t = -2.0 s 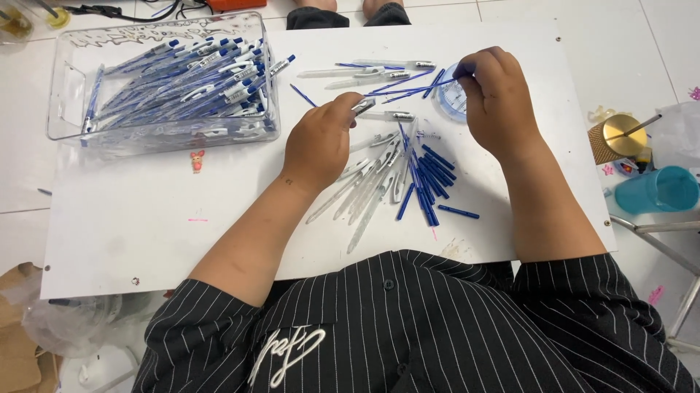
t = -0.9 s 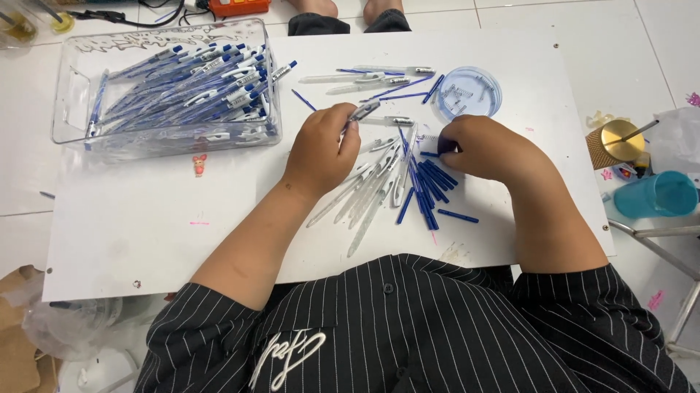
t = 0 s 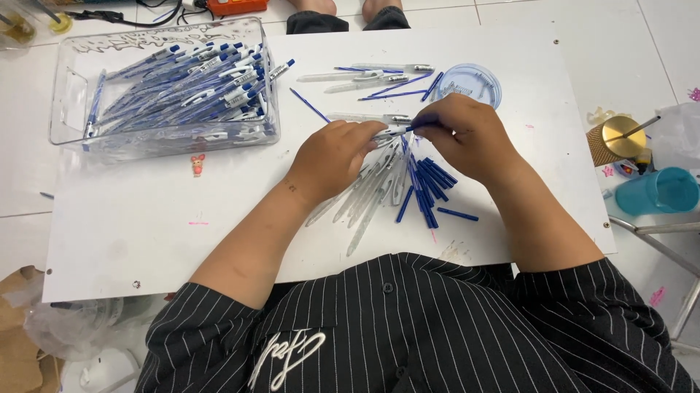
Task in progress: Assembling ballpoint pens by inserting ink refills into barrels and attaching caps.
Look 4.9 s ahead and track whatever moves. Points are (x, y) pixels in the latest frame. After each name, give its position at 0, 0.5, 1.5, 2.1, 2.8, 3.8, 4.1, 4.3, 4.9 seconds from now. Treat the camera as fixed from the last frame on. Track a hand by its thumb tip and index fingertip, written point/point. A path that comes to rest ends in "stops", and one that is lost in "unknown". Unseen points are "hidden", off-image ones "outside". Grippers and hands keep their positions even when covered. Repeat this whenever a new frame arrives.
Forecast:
clear pen barrel with white clip: (383, 133) (384, 136) (324, 75) hidden hidden hidden hidden hidden hidden
clear pen barrel with white clip: (364, 148) (364, 148) (364, 148) (364, 148) (372, 128) (385, 135) (378, 113) (369, 108) (374, 114)
small metal spring: (430, 137) (430, 137) (430, 137) (430, 137) (431, 137) (417, 130) hidden hidden hidden
left hand: (371, 143)/(380, 130) (374, 152)/(386, 124) (301, 86)/(320, 68) (352, 123)/(351, 116) (351, 135)/(353, 132) (360, 136)/(371, 136) (353, 123)/(362, 126) (352, 117)/(353, 120) (360, 126)/(356, 122)
right hand: (422, 127)/(415, 119) (412, 125)/(409, 114) (463, 82)/(451, 66) (477, 75)/(476, 72) (436, 142)/(430, 131) (422, 126)/(415, 111) (436, 99)/(426, 109) (417, 144)/(409, 134) (426, 146)/(428, 134)

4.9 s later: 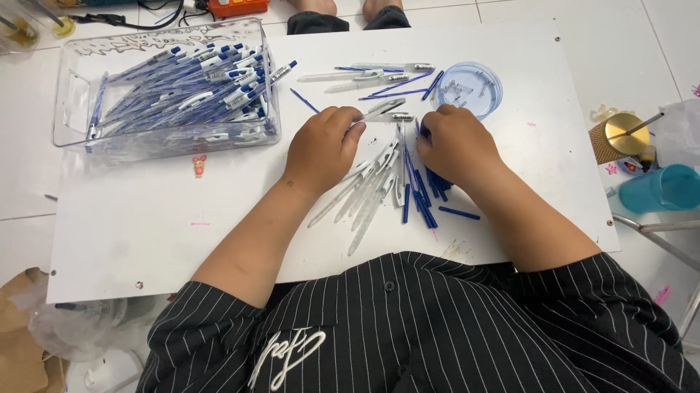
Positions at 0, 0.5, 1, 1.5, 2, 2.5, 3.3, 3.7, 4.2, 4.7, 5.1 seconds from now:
clear pen barrel with white clip: (374, 111) (374, 107) (382, 111) (389, 117) (363, 92) (385, 111) (386, 122) (391, 126) (387, 123) (388, 125) (224, 52)
thin blue ink refill: hidden (417, 123) (448, 102) (470, 82) (352, 105) (370, 121) hidden hidden hidden hidden hidden
blue pen plunger cap: hidden (472, 176) (472, 176) (472, 176) (476, 168) (444, 125) (430, 108) (422, 119) (417, 116) (418, 118) (255, 43)
left hand: (360, 124)/(356, 120) (356, 120)/(356, 115) (361, 126)/(370, 120) (365, 127)/(375, 122) (345, 114)/(347, 110) (366, 129)/(366, 123) (369, 134)/(371, 125) (369, 134)/(370, 134) (366, 132)/(367, 130) (367, 136)/(371, 134) (205, 82)/(215, 49)
right hand: (426, 144)/(429, 132) (430, 131)/(435, 122) (454, 110)/(435, 80) (454, 88)/(431, 89) (484, 153)/(500, 140) (444, 119)/(439, 107) (437, 104)/(427, 104) (428, 109)/(418, 126) (428, 112)/(420, 106) (426, 113)/(418, 113) (508, 73)/(490, 46)

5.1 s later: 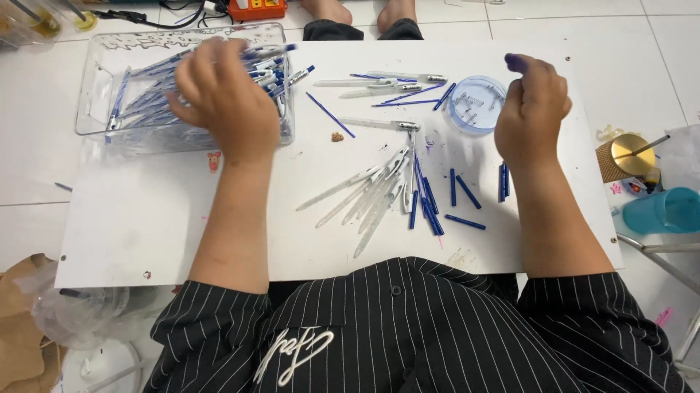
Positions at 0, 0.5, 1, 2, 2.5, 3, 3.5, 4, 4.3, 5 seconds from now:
clear pen barrel with white clip: (337, 189) (337, 189) (370, 166) (377, 154) (383, 144) (385, 149) (388, 144) (391, 142) (401, 144) (378, 123)
small metal spring: hidden hidden hidden hidden hidden hidden (498, 102) (469, 100) (416, 130) hidden
left hand: (231, 81)/(243, 50) (379, 153)/(355, 154) (368, 171)/(357, 168) (367, 157)/(361, 157) (371, 147)/(363, 150) (375, 153)/(368, 152) (383, 147)/(373, 148) (379, 149)/(386, 143) (387, 146)/(393, 138) (379, 131)/(370, 120)
right hand: (523, 89)/(507, 62) (512, 99)/(526, 128) (474, 165)/(472, 144) (479, 110)/(480, 110) (483, 115)/(479, 107) (476, 114)/(478, 109) (488, 101)/(488, 105) (481, 99)/(471, 91) (428, 135)/(422, 125) (448, 111)/(443, 98)

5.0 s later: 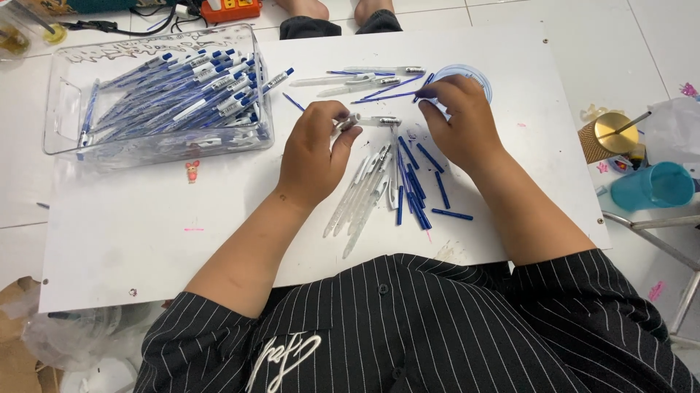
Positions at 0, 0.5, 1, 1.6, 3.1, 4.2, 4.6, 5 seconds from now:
clear pen barrel with white clip: (347, 122) (357, 126) (355, 122) (356, 119) (375, 128) (378, 133) (376, 130) (232, 68)
thin blue ink refill: (384, 97) (384, 97) (392, 101) (404, 100) hidden hidden hidden hidden
blue pen plunger cap: (430, 157) (430, 157) (430, 157) (430, 157) (408, 122) (405, 129) (404, 125) (246, 61)
left hand: (356, 128)/(345, 117) (361, 131)/(356, 124) (348, 133)/(356, 117) (345, 134)/(355, 114) (363, 139)/(365, 126) (367, 142)/(367, 129) (363, 139)/(364, 126) (220, 111)/(229, 70)
right hand: (425, 102)/(419, 89) (412, 99)/(405, 85) (422, 93)/(420, 94) (447, 85)/(437, 83) (420, 117)/(412, 109) (408, 120)/(404, 130) (409, 114)/(402, 129) (491, 68)/(468, 64)

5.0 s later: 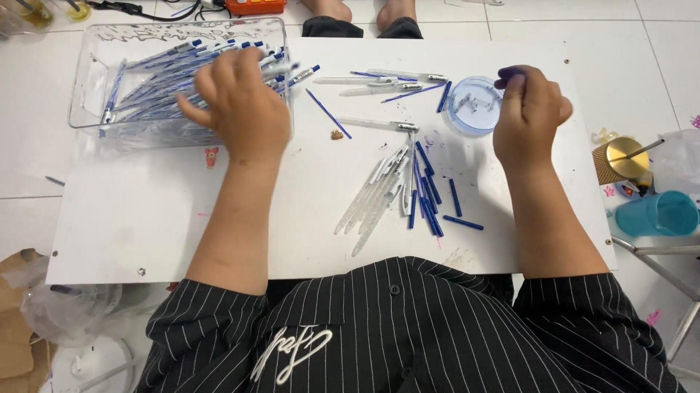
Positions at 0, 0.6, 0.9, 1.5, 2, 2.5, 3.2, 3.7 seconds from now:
clear pen barrel with white clip: (378, 124) (378, 124) (394, 130) (405, 116) (411, 116) (418, 118) (403, 98) (409, 99)
small metal spring: hidden hidden hidden (490, 100) (467, 101) (446, 111) hidden hidden
left hand: (249, 100)/(262, 61) (357, 126)/(378, 109) (358, 134)/(369, 129) (355, 128)/(372, 122) (375, 130)/(379, 124) (377, 127)/(383, 122) (371, 121)/(374, 117) (372, 114)/(376, 107)
right hand: (519, 83)/(496, 77) (488, 97)/(486, 91) (475, 110)/(478, 97) (482, 96)/(477, 89) (466, 107)/(465, 97) (457, 108)/(453, 99) (432, 164)/(425, 153) (426, 156)/(435, 148)

